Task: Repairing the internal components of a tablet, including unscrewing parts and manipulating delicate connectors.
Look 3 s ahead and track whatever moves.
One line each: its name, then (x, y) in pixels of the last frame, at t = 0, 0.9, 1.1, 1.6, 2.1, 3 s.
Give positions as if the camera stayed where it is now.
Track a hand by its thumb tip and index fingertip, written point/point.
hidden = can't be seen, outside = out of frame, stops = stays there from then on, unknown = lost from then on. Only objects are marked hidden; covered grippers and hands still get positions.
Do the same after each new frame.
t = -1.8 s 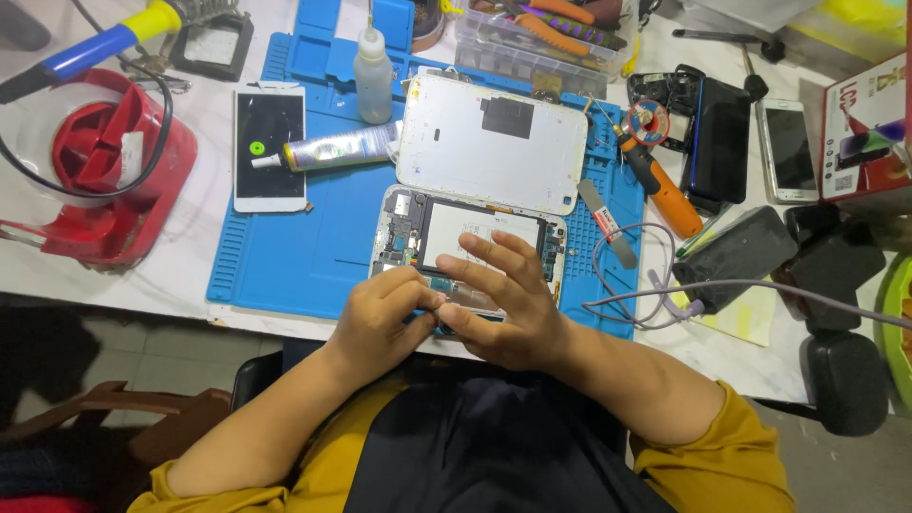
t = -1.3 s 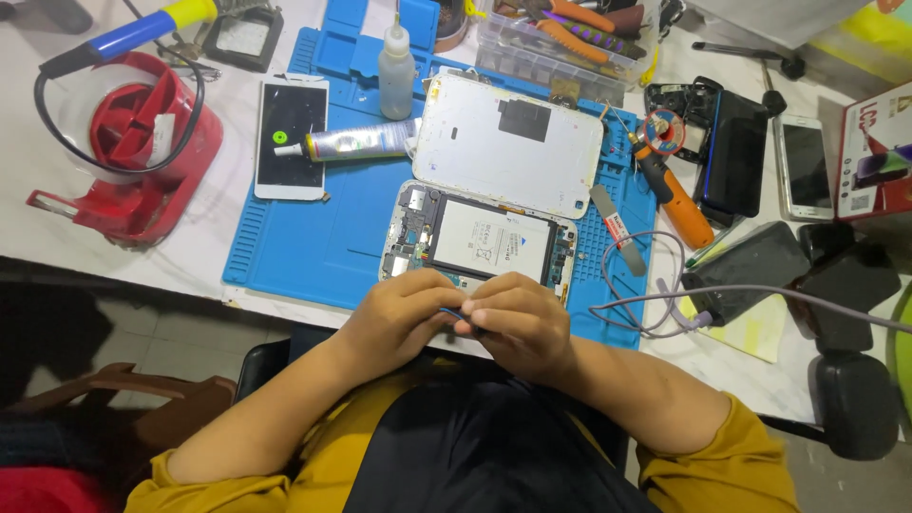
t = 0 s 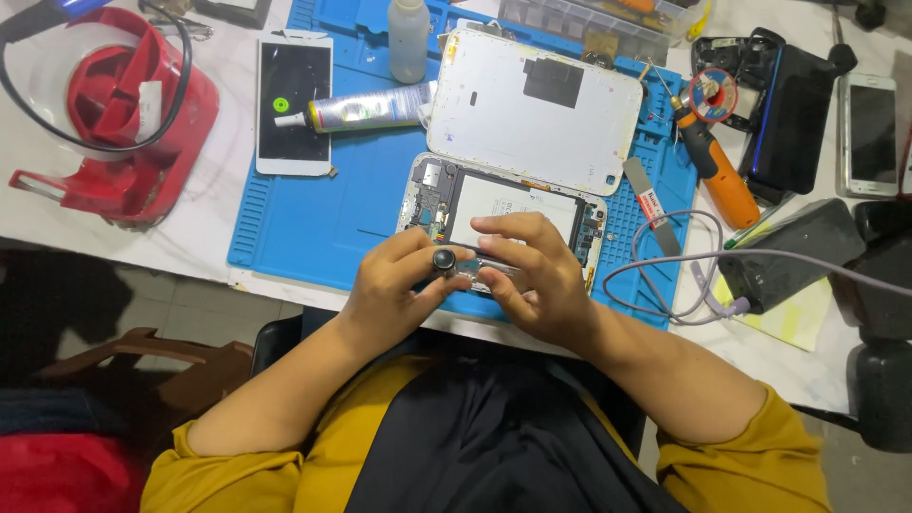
slim grey precision screwdriver with black cap: (445, 262) (431, 282) (423, 282) (419, 292) (421, 286) (399, 258)
left hand: (472, 270)/(461, 266) (469, 277)/(447, 275) (467, 275)/(468, 287) (460, 282)/(454, 277) (432, 272)/(454, 270) (449, 264)/(433, 262)
right hand: (485, 273)/(478, 244) (502, 291)/(478, 246) (501, 271)/(484, 228) (499, 262)/(504, 220) (495, 260)/(504, 219) (492, 263)/(496, 226)

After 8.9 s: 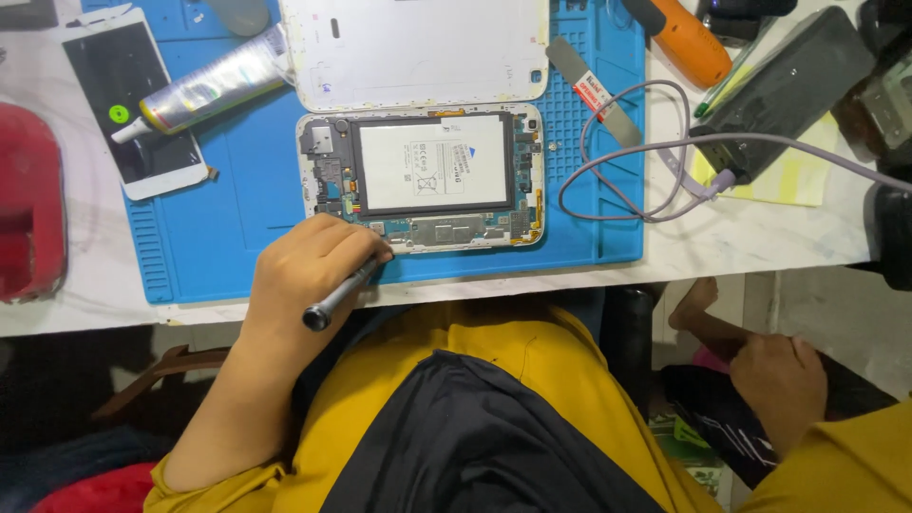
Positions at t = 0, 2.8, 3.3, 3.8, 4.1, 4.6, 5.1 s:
slim grey precision screwdriver with black cap: (346, 289) (285, 89) (264, 93) (295, 71) (328, 102) (333, 101) (479, 52)
left hand: (373, 248)/(377, 259) (320, 138)/(293, 120) (312, 136)/(291, 123) (321, 139)/(293, 121) (329, 135)/(305, 127) (318, 128)/(294, 124) (310, 111)/(285, 116)

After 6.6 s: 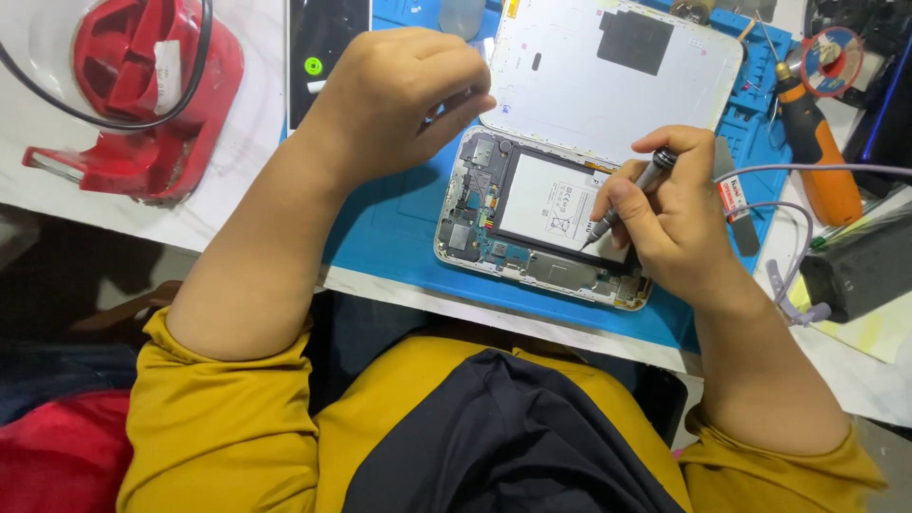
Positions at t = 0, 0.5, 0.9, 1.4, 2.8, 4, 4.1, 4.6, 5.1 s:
slim grey precision screwdriver with black cap: (627, 200) (518, 236) (479, 249) (474, 257) (456, 291) (472, 293) (471, 283) (460, 300) hidden
left hand: (494, 95)/(464, 99) (482, 77)/(449, 88) (478, 76)/(450, 83) (482, 73)/(454, 83) (483, 74)/(459, 85) (486, 74)/(464, 82) stops
right hand: (618, 185)/(643, 158) (507, 240)/(528, 193) (470, 271)/(491, 253) (457, 275)/(488, 258) (453, 293)/(444, 268) (455, 301)/(456, 300) (460, 301)/(448, 292) (463, 289)/(442, 286) (453, 303)/(462, 292)

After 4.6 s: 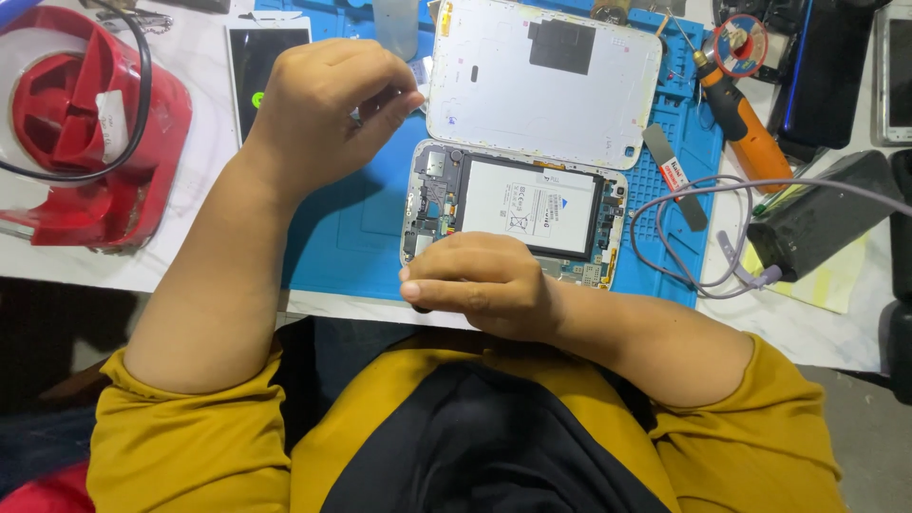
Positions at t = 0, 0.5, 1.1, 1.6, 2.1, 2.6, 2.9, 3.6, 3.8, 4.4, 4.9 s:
slim grey precision screwdriver with black cap: (422, 304) hidden hidden hidden hidden hidden hidden (414, 278) (416, 275) (414, 274) (476, 214)
left hand: (424, 88)/(404, 97) (424, 90)/(404, 99) (423, 306)/(470, 274) (440, 271)/(434, 267) (435, 272)/(419, 270) (444, 261)/(420, 265) (437, 277)/(443, 276) (420, 273)/(413, 268) (424, 274)/(417, 269) (421, 273)/(405, 273) (422, 272)/(417, 275)
right hand: (424, 293)/(402, 292) (418, 308)/(424, 296) (451, 314)/(410, 309) (453, 330)/(406, 319) (439, 329)/(407, 310) (443, 319)/(413, 289) (437, 314)/(426, 294) (432, 295)/(419, 288) (438, 290)/(425, 291) (431, 289)/(413, 277) (481, 207)/(488, 163)

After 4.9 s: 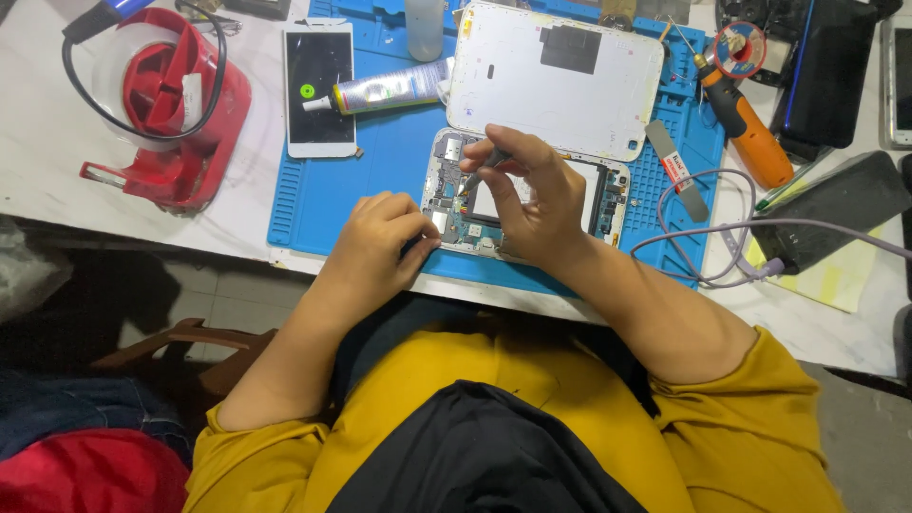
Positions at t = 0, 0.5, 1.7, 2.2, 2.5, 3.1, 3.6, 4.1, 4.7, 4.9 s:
slim grey precision screwdriver with black cap: (479, 174) (453, 188) (426, 229) (418, 230) (431, 219) (426, 216) hidden hidden hidden hidden
left hand: (434, 240)/(430, 241) (424, 218)/(418, 225) (467, 108)/(472, 103) (446, 130)/(462, 114) (451, 119)/(460, 105) (446, 86)/(452, 86) (452, 208)/(464, 206) (458, 204)/(465, 208) (473, 200)/(468, 170) (465, 202)/(461, 195)
right hand: (484, 169)/(489, 127) (460, 197)/(453, 162) (429, 241)/(417, 240) (423, 259)/(425, 233) (441, 231)/(440, 221) (454, 216)/(440, 212) (463, 229)/(430, 212) (452, 231)/(442, 209) (454, 205)/(459, 174) (455, 209)/(457, 180)

